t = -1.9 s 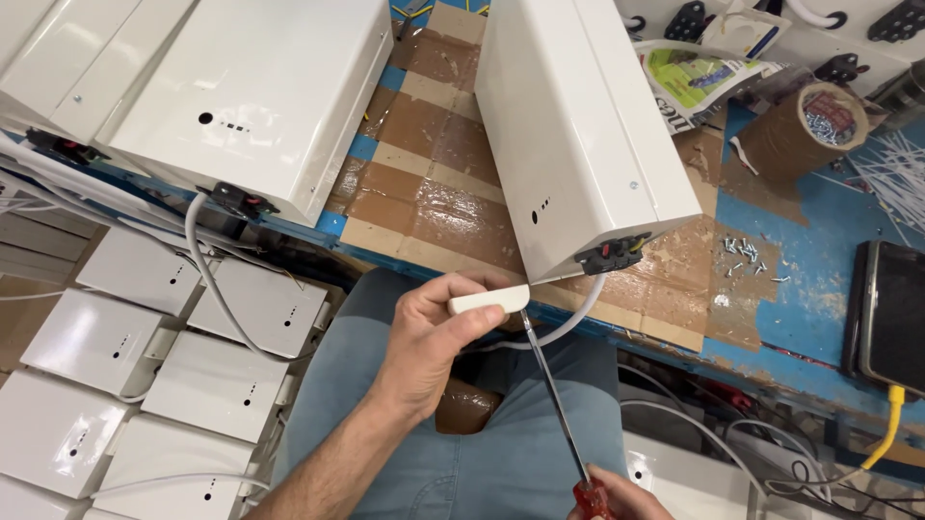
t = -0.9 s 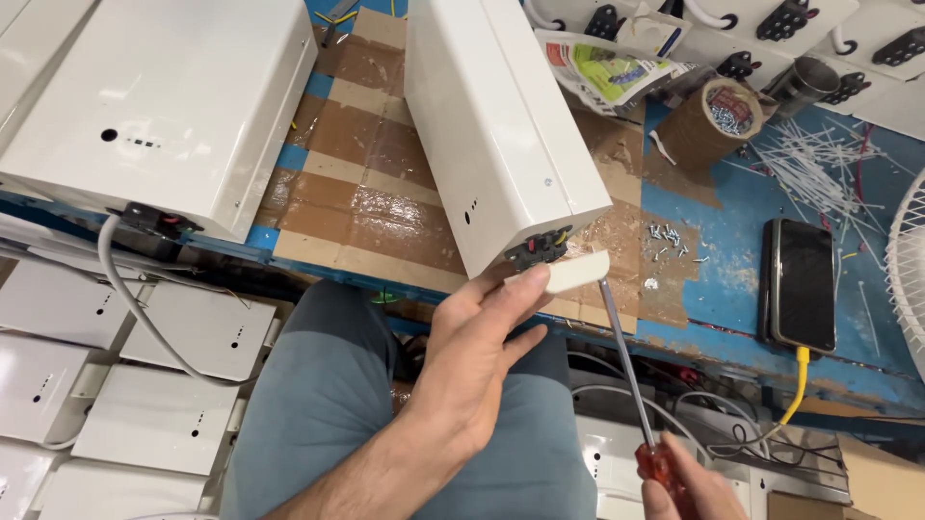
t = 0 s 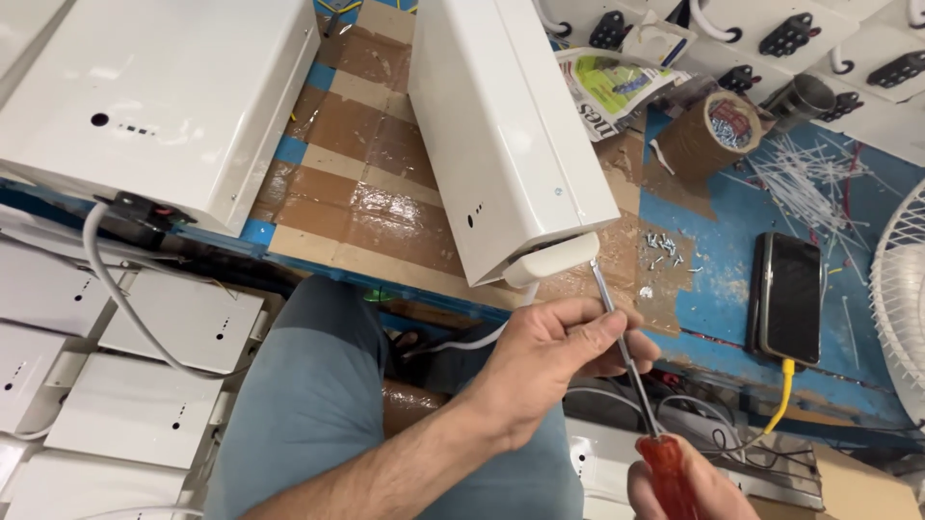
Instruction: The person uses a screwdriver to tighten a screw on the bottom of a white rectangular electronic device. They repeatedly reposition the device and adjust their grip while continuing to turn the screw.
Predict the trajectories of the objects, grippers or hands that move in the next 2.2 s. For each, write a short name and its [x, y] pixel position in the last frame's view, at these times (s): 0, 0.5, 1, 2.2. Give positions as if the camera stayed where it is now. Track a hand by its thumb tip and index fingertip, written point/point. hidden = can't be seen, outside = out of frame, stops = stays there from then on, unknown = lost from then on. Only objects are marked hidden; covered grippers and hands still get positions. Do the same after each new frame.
red-handled screwdriver: [642, 397] [635, 414] [625, 447] [593, 452]
left hand: [613, 322]/[638, 338] [604, 327]/[628, 341] [596, 324]/[617, 316] [568, 304]/[592, 317]

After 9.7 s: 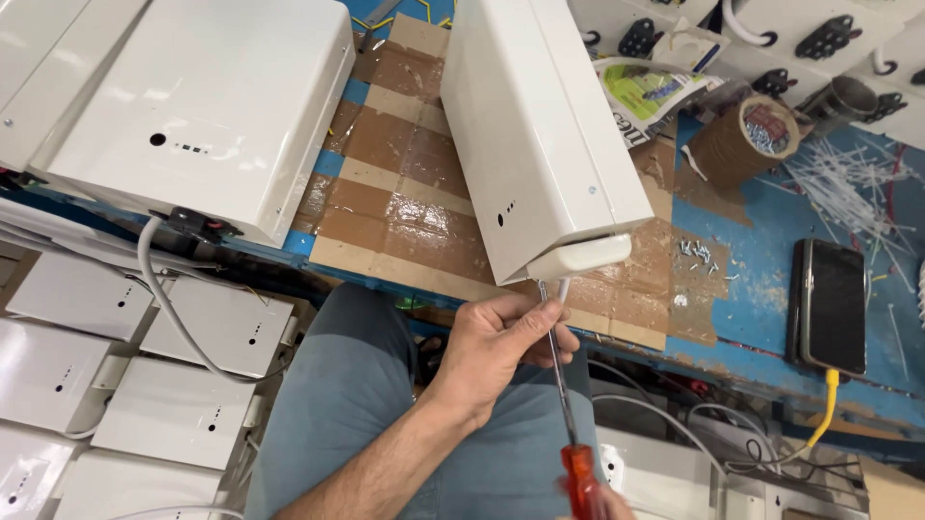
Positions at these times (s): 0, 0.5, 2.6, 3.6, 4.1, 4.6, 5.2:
red-handled screwdriver: [567, 412] [562, 411] [660, 403] [642, 392] [621, 382] [620, 386] [637, 389]
white rectangular electronic device: [536, 133] [536, 133] [536, 133] [536, 133] [535, 154] [547, 154] [544, 153]
left hand: [548, 308]/[563, 325] [547, 310]/[562, 322] [613, 285]/[642, 296] [610, 297]/[626, 310] [610, 38]/outside [584, 28]/outside [575, 30]/outside

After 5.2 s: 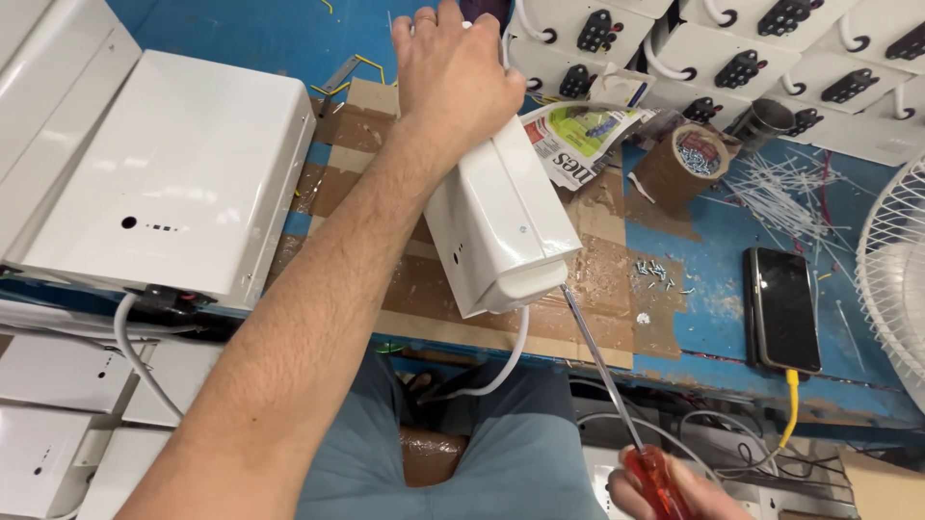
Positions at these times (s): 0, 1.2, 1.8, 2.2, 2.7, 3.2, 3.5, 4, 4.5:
red-handled screwdriver: [624, 415] [624, 419] [648, 432] [639, 423] [639, 422] [633, 416] [643, 414] [625, 416] [631, 413]
white rectangular electronic device: [491, 191] hidden [492, 199] [496, 200] [501, 196] [505, 185] [507, 175] [500, 175] [500, 178]
right hand: [669, 465]/[630, 462] [653, 483]/[640, 460] [688, 467]/[659, 485] [675, 463]/[656, 462] [668, 457]/[636, 462] [672, 462]/[644, 447] [670, 470]/[676, 445] [659, 469]/[648, 444] [668, 476]/[650, 452]

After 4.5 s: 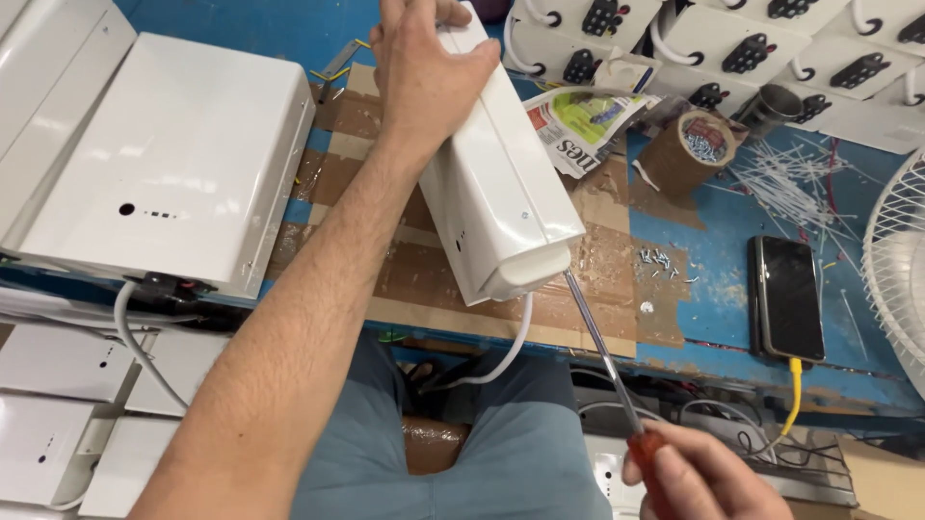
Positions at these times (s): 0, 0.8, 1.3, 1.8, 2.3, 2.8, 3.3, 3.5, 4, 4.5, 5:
red-handled screwdriver: [626, 399] [634, 404] [623, 415] [544, 398] [558, 395] [565, 401] [568, 404] [567, 403] [556, 411] [561, 408] [551, 407]
white rectangular electronic device: [491, 169] [490, 172] [481, 164] [474, 148] [460, 150] [463, 155] [471, 150] [466, 154] [475, 159] stops
small white plastic cover: [530, 269] [532, 272] [522, 257] [526, 248] [529, 249] [530, 257] [535, 252] [532, 255] stops
left hand: [489, 53]/[456, 23] [485, 55]/[452, 26] [469, 45]/outside [450, 43]/[388, 5] [435, 48]/[371, 9] [441, 47]/[390, 18] [442, 44]/[401, 22] [442, 48]/[392, 19] [449, 48]/[422, 37] [449, 53]/[410, 32] [452, 58]/[399, 24]
right hand: [662, 458]/[645, 436] [677, 448]/[654, 436] [637, 475]/[626, 447] [559, 463]/[581, 431] [605, 445]/[563, 436] [595, 463]/[576, 442] [589, 454]/[586, 440] [613, 440]/[573, 435] [584, 464]/[591, 443] [605, 450]/[572, 443] [567, 471]/[583, 433]

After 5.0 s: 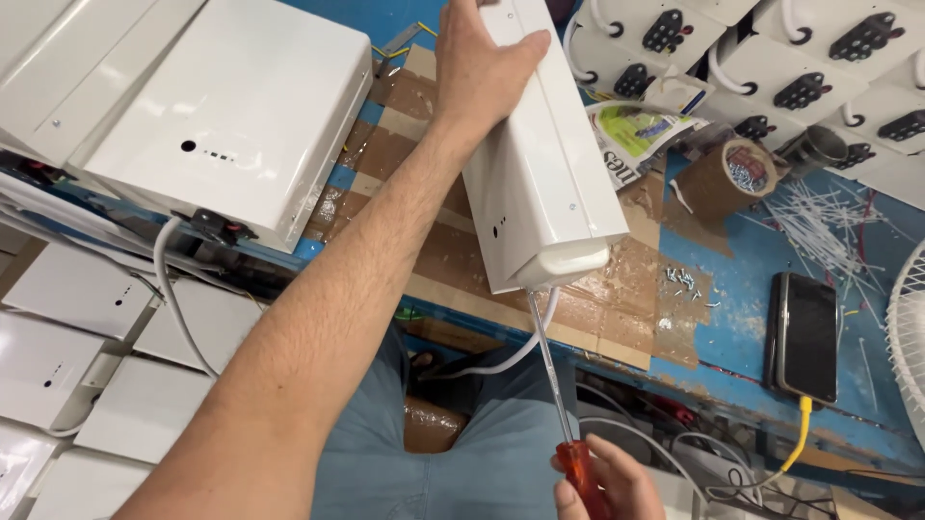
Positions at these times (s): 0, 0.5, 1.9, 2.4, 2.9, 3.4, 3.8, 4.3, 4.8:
red-handled screwdriver: [561, 409] [556, 410] [586, 318] [586, 318] [586, 318] [586, 318] [586, 318] [586, 318] [606, 313]
white rectangular electronic device: [538, 149] [536, 151] [530, 127] [546, 137] [547, 140] [546, 145] [545, 148] [541, 141] [553, 134]
small white plastic cover: [567, 260] [570, 262] [555, 248] [571, 253] [574, 257] [573, 259] [575, 260] [576, 257] [583, 247]
left hand: [538, 36]/outside [541, 30]/[504, 4] [539, 141]/[516, 122] [606, 138]/[604, 125] [606, 137]/[610, 125] [606, 137]/[609, 129] [606, 137]/[609, 127] [599, 125]/[591, 135] [585, 111]/[591, 118]
right hand: [567, 473]/[588, 440] [571, 471]/[588, 453] [600, 289]/[576, 284] [579, 258]/[536, 272] [593, 259]/[536, 273] [592, 260]/[540, 268] [593, 260]/[541, 267] [586, 330]/[617, 322] [568, 301]/[601, 291]

